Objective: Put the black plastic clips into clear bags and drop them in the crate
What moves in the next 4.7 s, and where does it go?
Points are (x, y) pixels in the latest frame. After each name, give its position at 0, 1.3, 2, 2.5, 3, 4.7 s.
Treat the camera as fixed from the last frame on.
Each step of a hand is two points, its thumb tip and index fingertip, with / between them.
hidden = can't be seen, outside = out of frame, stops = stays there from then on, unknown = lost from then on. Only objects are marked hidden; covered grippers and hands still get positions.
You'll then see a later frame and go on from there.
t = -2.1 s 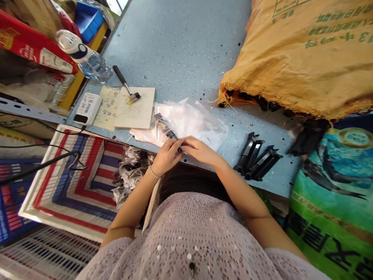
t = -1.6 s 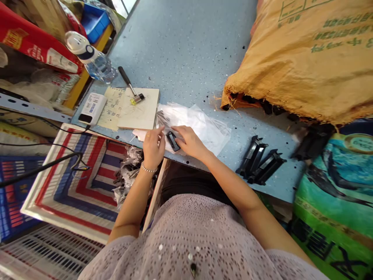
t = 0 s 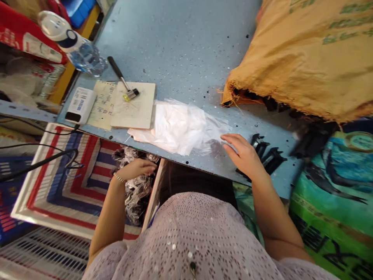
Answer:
black plastic clip: (257, 146) (257, 146) (222, 154) (220, 149) (216, 155) (236, 137)
clear plastic bag: (210, 134) (214, 132) (210, 125) (205, 120) (214, 118) (234, 135)
left hand: (158, 166)/(158, 168) (199, 137)/(202, 137) (198, 133)/(205, 129) (197, 139)/(210, 123) (192, 142)/(203, 121) (223, 169)/(247, 159)
right hand: (226, 145)/(218, 138) (228, 140)/(226, 144) (226, 159)/(220, 146) (222, 150)/(210, 141) (224, 156)/(211, 139) (226, 153)/(228, 140)

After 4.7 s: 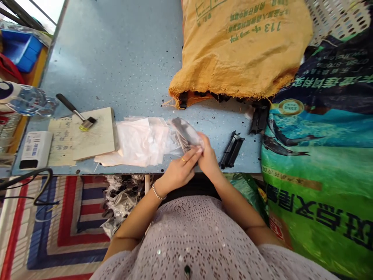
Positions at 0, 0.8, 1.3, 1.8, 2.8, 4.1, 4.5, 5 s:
black plastic clip: (232, 150) (226, 149) (223, 143) (215, 133) (203, 129) hidden hidden hidden
stack of clear plastic bags: (142, 142) (142, 142) (142, 142) (142, 142) (142, 142) (125, 145) (126, 142) (131, 141)
left hand: (191, 166)/(202, 151) (118, 197)/(117, 196) unknown
right hand: (189, 151)/(187, 139) (230, 153)/(231, 149) (226, 148)/(224, 147) (213, 143)/(210, 139) (204, 138)/(201, 137) (119, 133)/(114, 131) (122, 144)/(121, 138) (126, 154)/(121, 135)

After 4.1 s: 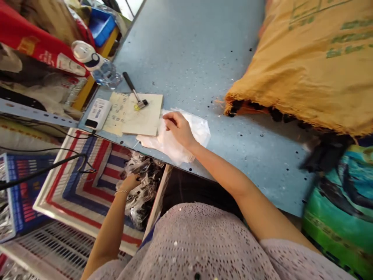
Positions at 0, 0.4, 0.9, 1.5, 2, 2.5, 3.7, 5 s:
black plastic clip: hidden hidden hidden hidden hidden (245, 115) (252, 135) (252, 135)
stack of clear plastic bags: (182, 138) (182, 135) (181, 135) (174, 135) (180, 136) (177, 135) stops
cream square board: (143, 114) (142, 114) (142, 112) (139, 111) (139, 111) (139, 111) (136, 109) (135, 111)
left hand: (145, 182)/(143, 182) (147, 144)/(147, 135) (155, 134)/(162, 123) (153, 142)/(158, 131) (166, 139)/(167, 133) (224, 144)/(225, 134) (150, 135)/(148, 116) (147, 134)/(148, 119)
right hand: (167, 121)/(163, 119) (163, 131)/(163, 126) (163, 141)/(163, 122) (184, 134)/(188, 119) (218, 125)/(213, 119) (246, 110)/(244, 107) (167, 133)/(163, 127) (159, 135)/(157, 115)

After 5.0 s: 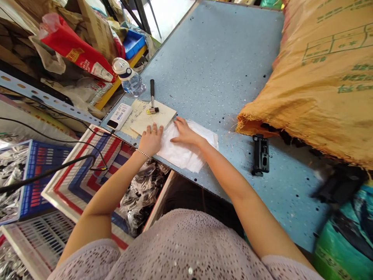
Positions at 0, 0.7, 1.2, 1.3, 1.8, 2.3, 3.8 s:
right hand: (170, 142)/(171, 124) (167, 142)/(169, 124) (166, 144)/(166, 126) (164, 143)/(165, 128) (167, 144)/(164, 128) (170, 138)/(166, 129) (250, 167)/(246, 171)

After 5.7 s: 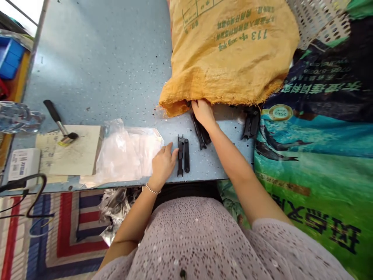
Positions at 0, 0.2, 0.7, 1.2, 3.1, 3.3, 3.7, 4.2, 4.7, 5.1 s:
black plastic clip: hidden (179, 122) (169, 138) hidden (178, 153) (178, 153) (178, 153) (176, 152) (197, 152) (178, 155)
black plastic clip: hidden (198, 157) (198, 157) (190, 156) (201, 153) (201, 153) (201, 153) (191, 145) (213, 143) (206, 152)
black plastic clip: hidden hidden hidden hidden hidden (230, 116) (185, 156) (152, 155) (169, 154) (147, 168)
left hand: (178, 149)/(174, 143) (176, 136)/(178, 128) (170, 133)/(178, 132) unknown

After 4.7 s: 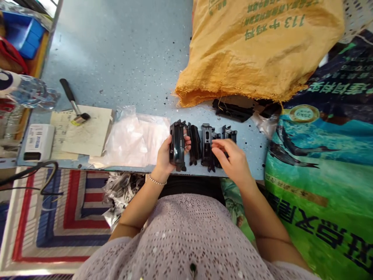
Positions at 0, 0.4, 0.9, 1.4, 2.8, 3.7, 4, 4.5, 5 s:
black plastic clip: (194, 143) (194, 143) (194, 143) (194, 143) (194, 143) (188, 147) (175, 130) (137, 148) (135, 144)
black plastic clip: (208, 145) (191, 144) stops
black plastic clip: (228, 137) (219, 146) stops
black plastic clip: (178, 145) (155, 156) (175, 136) (158, 136) (164, 152) hidden hidden hidden hidden
clear plastic bag: hidden (123, 131) (124, 129) (125, 132) (150, 145) hidden hidden hidden hidden
left hand: (175, 134)/(186, 134) (147, 144)/(163, 142) (135, 136)/(134, 137) (136, 138)/(136, 136) (155, 165)/(160, 151) unknown
right hand: (212, 150)/(209, 141) (179, 146)/(168, 137) (183, 142)/(178, 135) (162, 146)/(159, 147) (168, 155)/(168, 167) (192, 142)/(187, 137) (180, 145)/(179, 132) (144, 153)/(142, 144) (143, 149)/(142, 149)

